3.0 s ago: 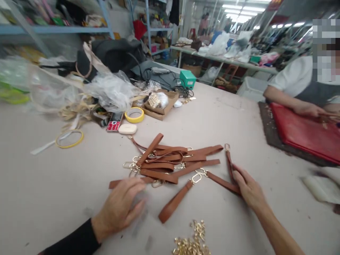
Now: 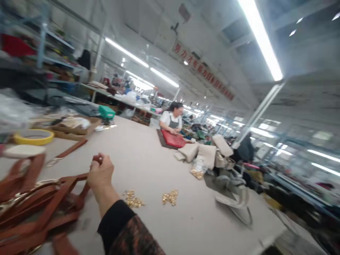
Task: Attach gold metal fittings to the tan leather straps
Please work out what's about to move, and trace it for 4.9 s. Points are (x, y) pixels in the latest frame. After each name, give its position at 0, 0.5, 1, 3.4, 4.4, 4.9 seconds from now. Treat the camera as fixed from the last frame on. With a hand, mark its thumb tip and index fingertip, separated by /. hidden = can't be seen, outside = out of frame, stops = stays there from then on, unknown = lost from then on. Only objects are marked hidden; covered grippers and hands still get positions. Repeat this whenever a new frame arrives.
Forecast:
tan leather strap with gold clasp: (88, 183) (130, 207) (135, 240) (126, 196) hidden hidden
right hand: (96, 165)/(99, 153) (143, 190)/(146, 184) (152, 245)/(151, 238) (131, 201)/(130, 203) unknown

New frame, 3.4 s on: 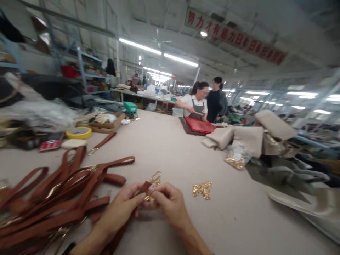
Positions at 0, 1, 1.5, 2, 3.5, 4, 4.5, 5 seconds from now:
tan leather strap with gold clasp: (144, 188) hidden hidden (149, 194) hidden hidden (163, 189) (162, 185)

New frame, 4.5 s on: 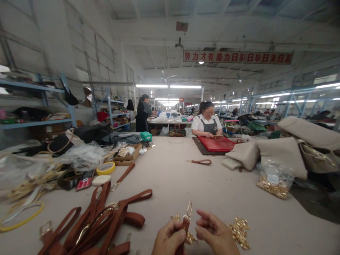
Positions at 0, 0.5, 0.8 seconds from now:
small gold rivet cap: hidden (192, 220) (192, 229)

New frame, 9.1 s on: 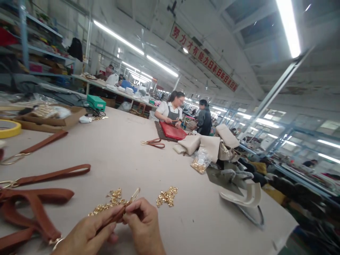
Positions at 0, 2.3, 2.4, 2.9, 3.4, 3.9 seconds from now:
small gold rivet cap: hidden hidden hidden (142, 207) (133, 214) (126, 216)
left hand: (118, 223)/(126, 210) (117, 224)/(116, 220) (118, 225)/(116, 223) (122, 224)/(120, 222) (122, 225)/(122, 223) (121, 223)/(124, 222)

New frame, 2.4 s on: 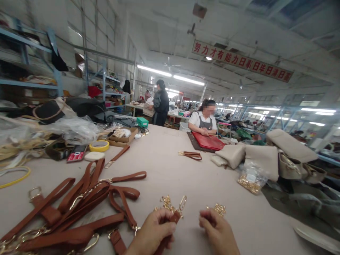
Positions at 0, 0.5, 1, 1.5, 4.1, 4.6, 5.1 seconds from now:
tan leather strap with gold clasp: (174, 218) (176, 215) (177, 216) (176, 217) hidden outside hidden
tan leather strap with gold clasp: (126, 211) (126, 211) (126, 211) (126, 211) (125, 227) (122, 236) (119, 247)
small gold rivet cap: hidden (194, 213) (186, 217) (181, 217) hidden hidden hidden
left hand: (176, 223)/(173, 221) (180, 223)/(177, 221) (180, 224)/(178, 223) (178, 222)/(180, 222) (133, 219)/(137, 222) unknown
right hand: (199, 215)/(198, 214) (195, 213)/(198, 210) (189, 218)/(192, 208) (183, 220)/(183, 219) unknown

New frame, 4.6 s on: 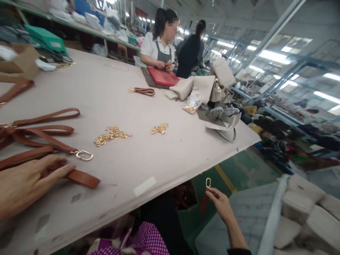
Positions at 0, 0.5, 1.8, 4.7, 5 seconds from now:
tan leather strap with gold clasp: (43, 164) (44, 171) (98, 129) (114, 137) (110, 139)
right hand: (206, 191)/(204, 190) (194, 174)/(194, 171) (111, 136)/(110, 136) (153, 132)/(148, 128) (140, 131)/(138, 130)

